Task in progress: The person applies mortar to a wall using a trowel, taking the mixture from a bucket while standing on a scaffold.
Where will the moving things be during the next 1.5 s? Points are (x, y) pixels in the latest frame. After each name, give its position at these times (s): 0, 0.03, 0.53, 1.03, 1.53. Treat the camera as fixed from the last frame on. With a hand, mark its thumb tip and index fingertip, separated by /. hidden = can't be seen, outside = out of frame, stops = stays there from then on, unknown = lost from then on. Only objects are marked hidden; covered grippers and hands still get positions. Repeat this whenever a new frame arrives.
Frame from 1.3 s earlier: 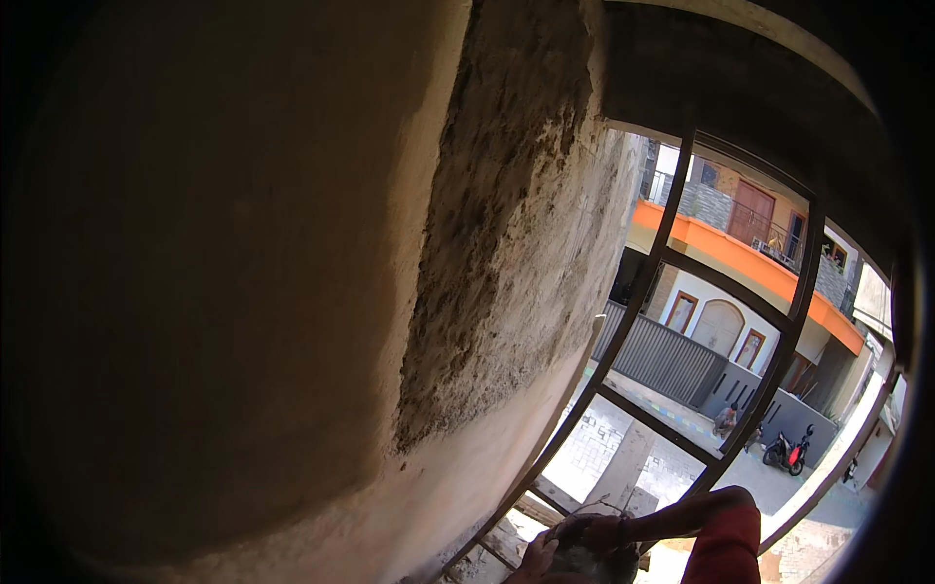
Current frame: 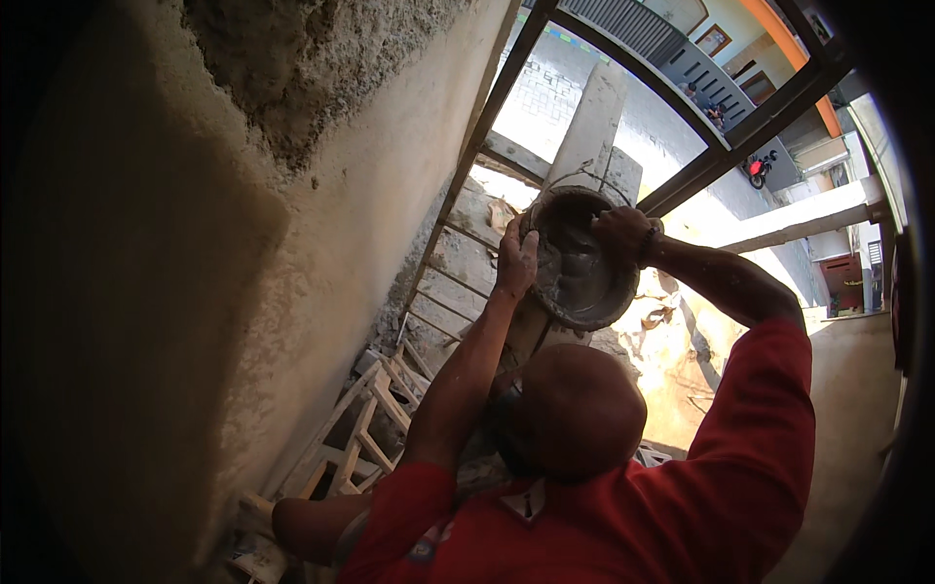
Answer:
mortar trowel: (587, 231) (581, 238) (592, 278) (595, 212) (596, 218)
right hand: (607, 238)/(613, 241) (603, 247)/(608, 248) (628, 284)/(630, 283) (626, 224)/(629, 224) (626, 234)/(632, 234)

